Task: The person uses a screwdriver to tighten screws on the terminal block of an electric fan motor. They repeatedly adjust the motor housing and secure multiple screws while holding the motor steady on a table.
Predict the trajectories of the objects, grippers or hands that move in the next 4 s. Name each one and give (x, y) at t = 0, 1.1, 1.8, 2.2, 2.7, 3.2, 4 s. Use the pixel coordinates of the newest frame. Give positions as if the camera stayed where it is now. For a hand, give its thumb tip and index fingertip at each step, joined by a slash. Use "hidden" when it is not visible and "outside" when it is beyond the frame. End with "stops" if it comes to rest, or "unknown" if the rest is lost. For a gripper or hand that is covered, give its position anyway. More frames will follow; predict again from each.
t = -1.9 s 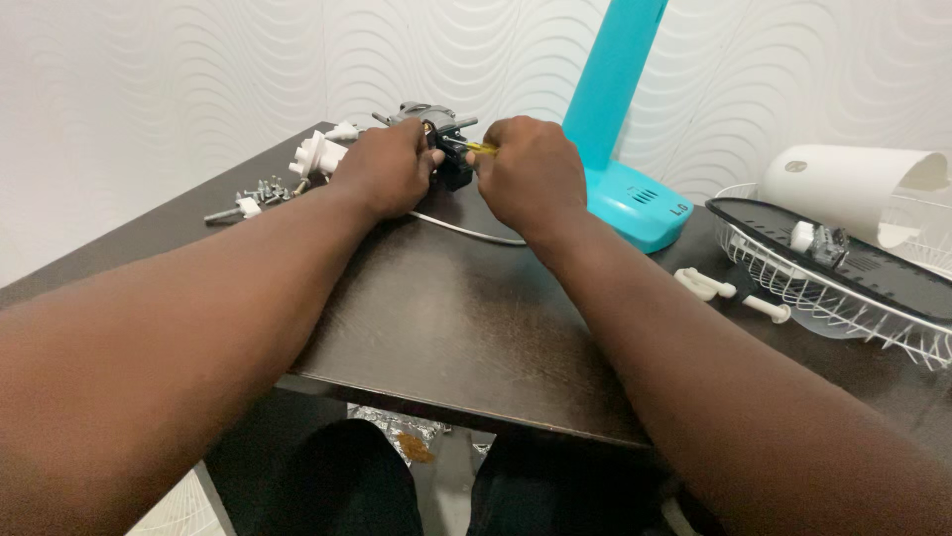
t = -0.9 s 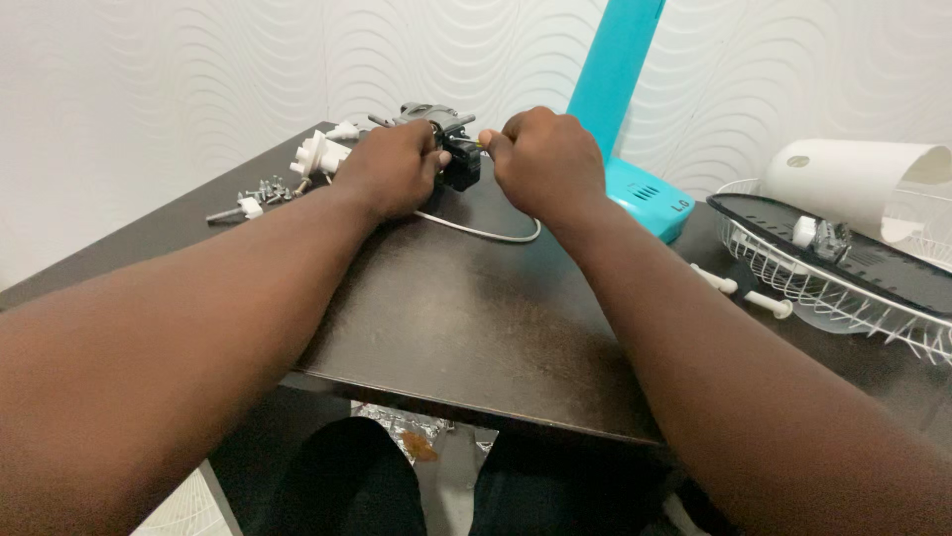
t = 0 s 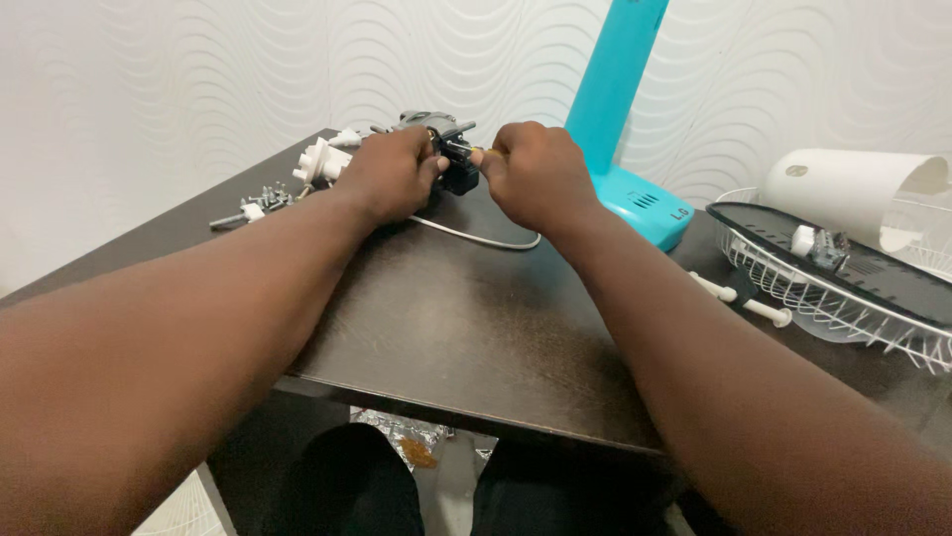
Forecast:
yellow-handled screwdriver: (480, 152) (487, 158) (493, 170) (494, 160) (495, 157) (487, 162) (479, 158)
right hand: (474, 154)/(500, 161) (481, 166)/(508, 177) (492, 154)/(483, 184) (489, 157)/(511, 172) (479, 163)/(508, 166) (479, 160)/(490, 179) (475, 157)/(490, 179)

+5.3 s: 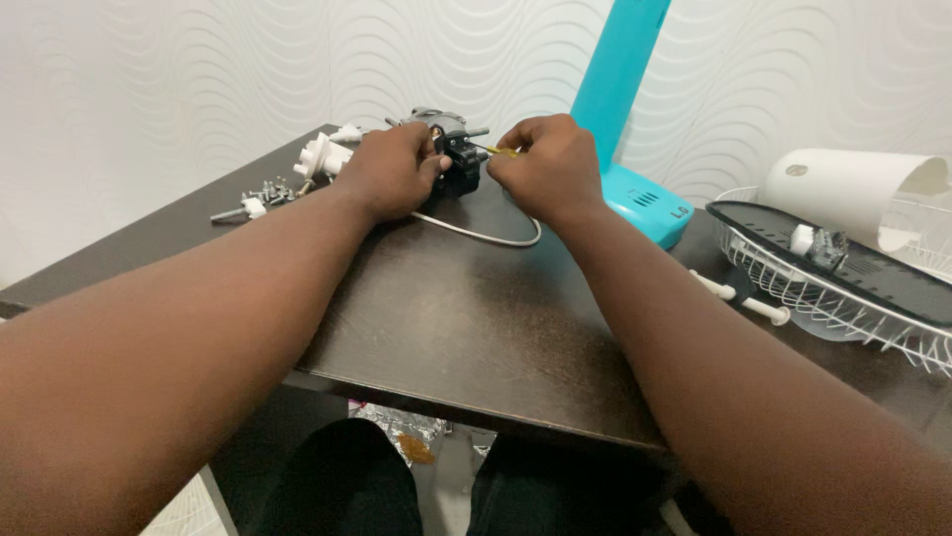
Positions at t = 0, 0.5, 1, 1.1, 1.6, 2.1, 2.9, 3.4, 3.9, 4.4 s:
gray fan motor with black gearbox: (442, 146) (440, 146) (443, 142) (442, 141) (441, 147) (439, 147) (438, 141) (433, 131) (439, 136) (443, 127)
yellow-handled screwdriver: (503, 152) (491, 149) (489, 148) (491, 147) (496, 153) (485, 154) (508, 130) (481, 130) (485, 123) (496, 109)
left hand: (446, 164)/(423, 159) (446, 164)/(426, 162) (447, 159)/(431, 157) (447, 161)/(428, 155) (444, 171)/(421, 159) (443, 171)/(424, 158) (433, 138)/(427, 127) (427, 122)/(412, 119) (429, 119)/(425, 111) (433, 87)/(395, 49)
right hand: (499, 164)/(504, 152) (490, 148)/(502, 150) (492, 151)/(508, 167) (497, 152)/(505, 159) (485, 156)/(499, 152) (481, 154)/(486, 165) (469, 150)/(504, 164) (480, 131)/(497, 150) (442, 167)/(476, 107) (453, 130)/(484, 96)

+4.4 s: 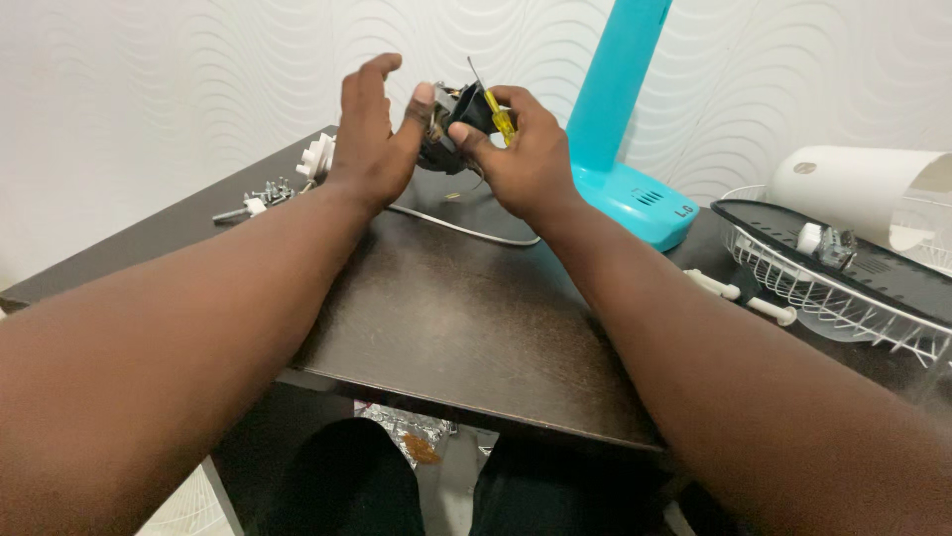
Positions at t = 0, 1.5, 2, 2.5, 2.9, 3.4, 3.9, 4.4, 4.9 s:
gray fan motor with black gearbox: (442, 127) (434, 104) (438, 106) (442, 106) (447, 106) (443, 106) (448, 126) (453, 150) (451, 150)
yellow-handled screwdriver: (495, 109) (513, 105) (511, 105) (520, 121) (517, 128) (539, 127) (547, 106) (536, 133) (539, 135)
left hand: (432, 87)/(394, 50) (445, 131)/(413, 58) (448, 134)/(417, 55) (447, 140)/(431, 49) (449, 148)/(444, 58) (451, 150)/(437, 63) (454, 177)/(434, 71) (452, 200)/(440, 100) (454, 194)/(428, 95)
right hand: (452, 129)/(483, 95) (516, 112)/(518, 101) (516, 114)/(515, 102) (512, 132)/(519, 117) (514, 111)/(528, 137) (509, 138)/(548, 167) (495, 131)/(537, 136) (500, 164)/(528, 167) (503, 164)/(527, 166)

